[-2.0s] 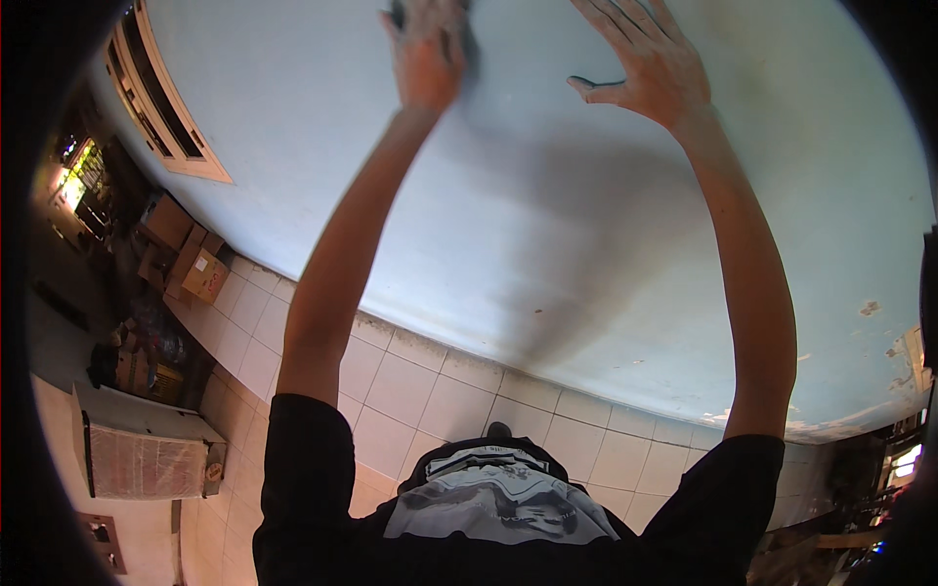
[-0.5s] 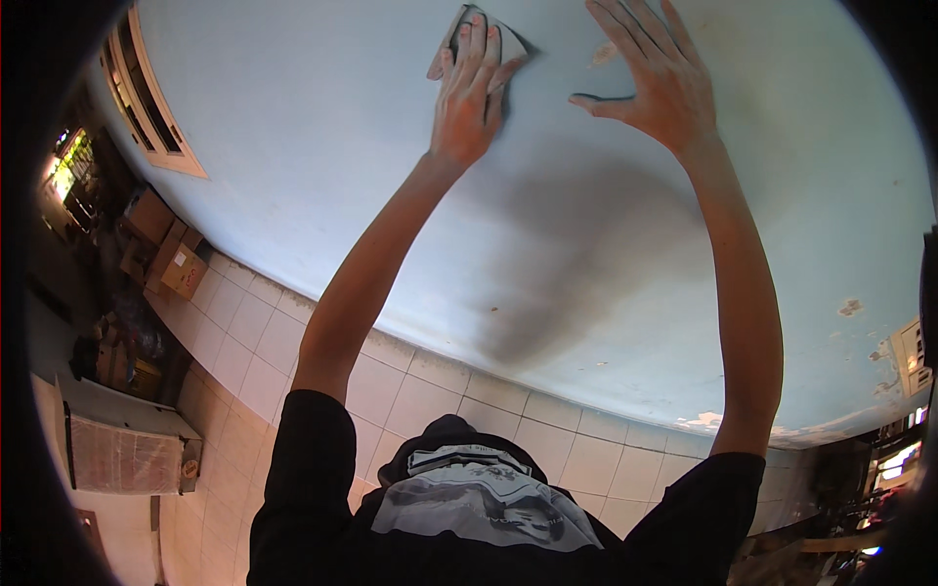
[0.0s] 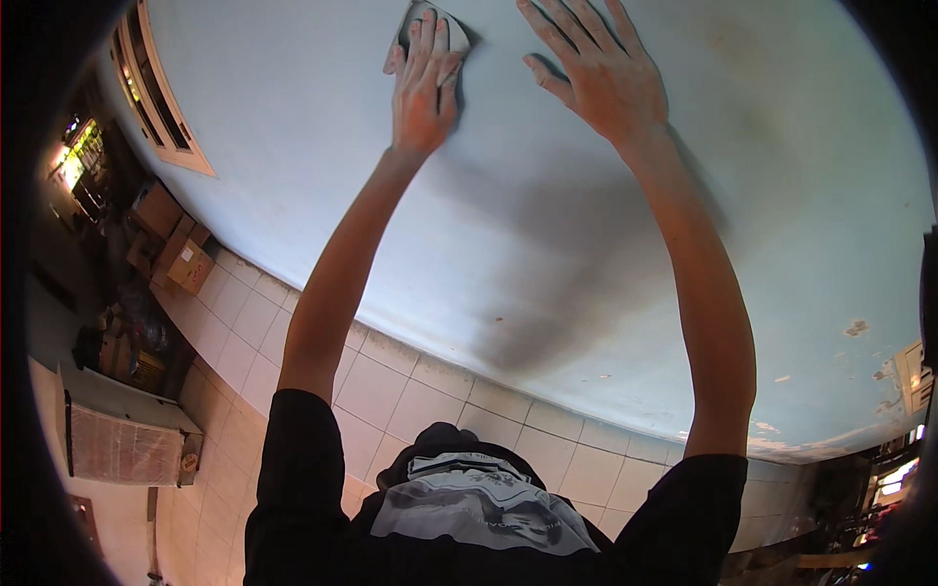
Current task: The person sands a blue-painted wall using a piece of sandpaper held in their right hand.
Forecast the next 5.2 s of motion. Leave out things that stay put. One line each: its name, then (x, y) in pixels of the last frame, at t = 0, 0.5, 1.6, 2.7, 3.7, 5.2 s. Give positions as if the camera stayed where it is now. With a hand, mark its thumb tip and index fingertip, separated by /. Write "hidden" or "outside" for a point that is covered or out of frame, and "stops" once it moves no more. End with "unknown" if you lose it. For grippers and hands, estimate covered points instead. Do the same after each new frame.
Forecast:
folded gray sandpaper: (428, 40) (438, 42) hidden (444, 42) (462, 56) (469, 47)
left hand: (441, 51)/(428, 9) (456, 62)/(459, 24) (469, 51)/(464, 9) (477, 42)/outside (480, 71)/(481, 27) (485, 71)/(493, 25)
right hand: (525, 69)/outside (520, 63)/outside (551, 82)/outside (553, 77)/outside unknown

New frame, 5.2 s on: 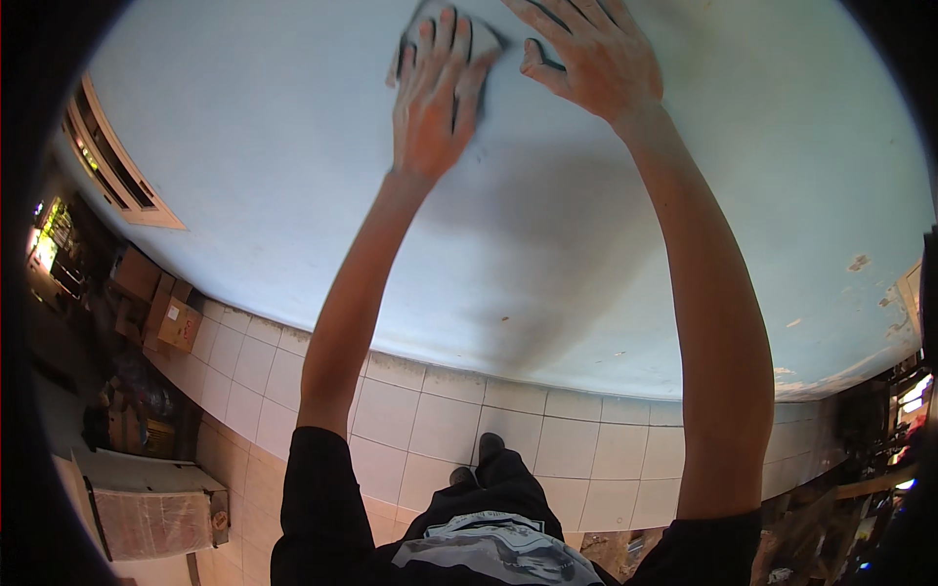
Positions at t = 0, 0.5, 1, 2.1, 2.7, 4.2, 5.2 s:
folded gray sandpaper: (444, 42) (436, 34) (448, 30) outside (429, 22) (414, 4) outside
left hand: (464, 66)/(466, 15) (461, 61)/(461, 5) (474, 54)/(474, 7) (440, 6)/outside (452, 49)/outside (452, 31)/outside (461, 13)/outside

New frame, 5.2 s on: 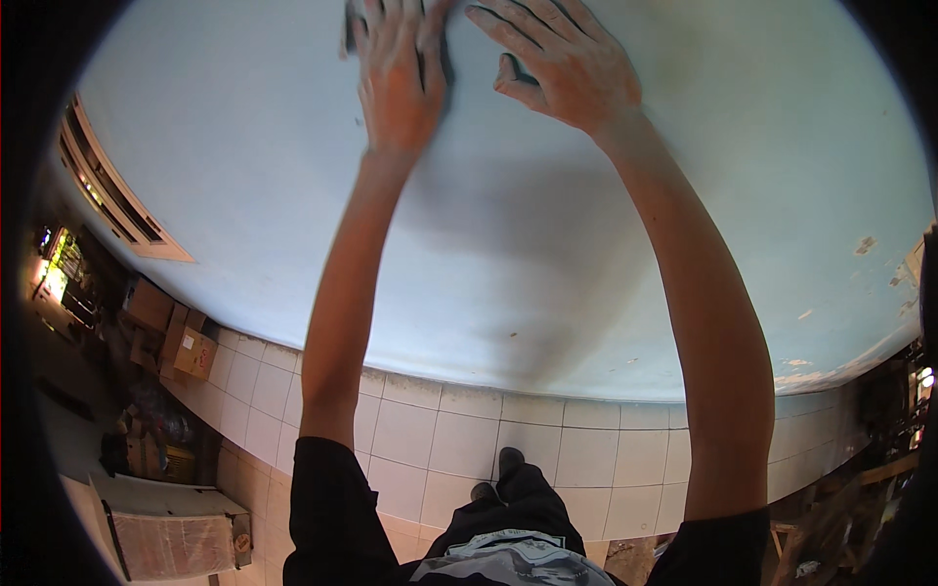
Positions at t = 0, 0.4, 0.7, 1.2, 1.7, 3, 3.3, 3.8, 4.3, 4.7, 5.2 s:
folded gray sandpaper: (393, 18) (449, 83) (479, 32) (508, 61) (502, 97) (522, 60) (540, 45) (528, 69) (553, 38) hidden hidden
left hand: (432, 40)/outside (473, 131)/(470, 93) (378, 64)/(359, 24) (401, 60)/(391, 4) (403, 51)/outside (401, 39)/outside (409, 40)/outside (408, 40)/outside (407, 43)/outside (412, 43)/outside (374, 18)/outside
right hand: (501, 72)/(476, 6) (505, 99)/(448, 73) (533, 61)/(466, 37) (540, 87)/(478, 67) (532, 110)/(476, 93) (535, 113)/(479, 85) (559, 73)/(505, 43) (563, 83)/(518, 50) (548, 42)/(486, 3) outside outside

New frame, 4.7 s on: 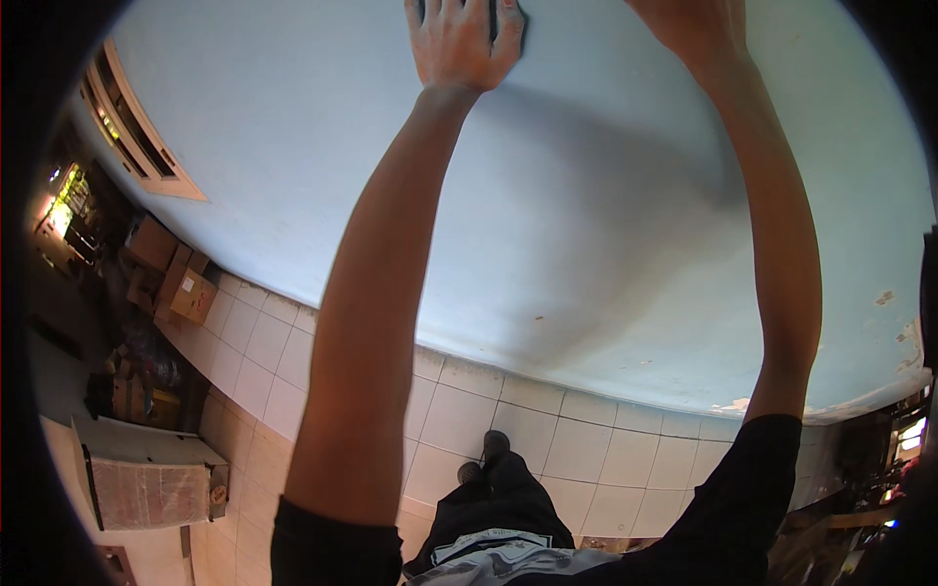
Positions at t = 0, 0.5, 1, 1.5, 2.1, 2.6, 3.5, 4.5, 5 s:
folded gray sandpaper: hidden hidden hidden hidden (559, 46) (571, 123) (550, 132) (603, 127) (578, 125)
left hand: outside outside outside outside outside outside outside (473, 10)/outside outside

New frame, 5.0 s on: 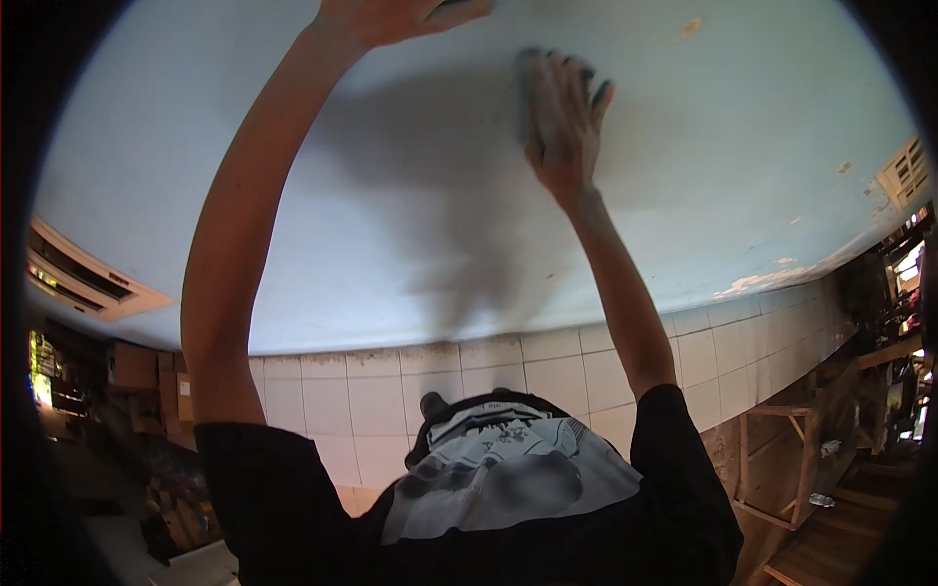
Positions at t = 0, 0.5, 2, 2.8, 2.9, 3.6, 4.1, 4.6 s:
folded gray sandpaper: (551, 100) (571, 71) (517, 54) (401, 55) (387, 91) (294, 106) (207, 154) (142, 146)
left hand: outside (469, 2)/outside outside (304, 129)/(261, 101) (299, 151)/(253, 135) (271, 186)/(225, 178) (200, 216)/(170, 218) (189, 228)/(160, 229)
right hand: (523, 101)/(524, 54) (517, 87)/(519, 39) (487, 72)/(482, 21) (411, 67)/(359, 43) (403, 106)/(345, 88) (315, 109)/(241, 135) (223, 141)/(174, 180) (143, 123)/(107, 171)

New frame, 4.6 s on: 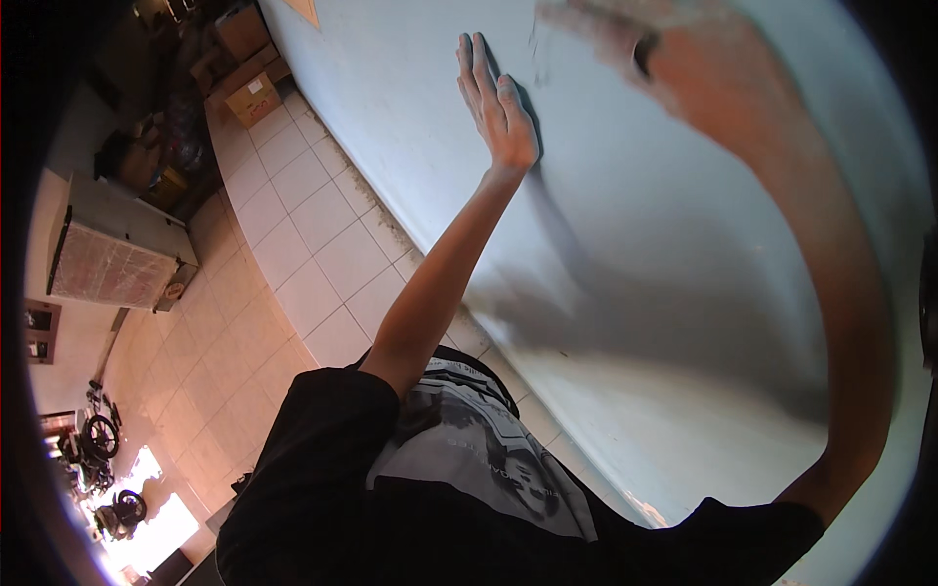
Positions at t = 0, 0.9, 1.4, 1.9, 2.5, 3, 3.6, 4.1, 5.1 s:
folded gray sandpaper: (608, 37) outside outside (577, 17) (603, 11) (626, 38) (626, 33) (647, 73) (638, 54)
left hand: (505, 79)/(480, 35) outside outside outside (513, 18)/outside outside unknown
right hand: (632, 30)/outside outside outside (622, 25)/(582, 3) (635, 33)/outside (649, 50)/outside (642, 50)/(603, 1) (652, 86)/(623, 25) (664, 74)/(620, 13)

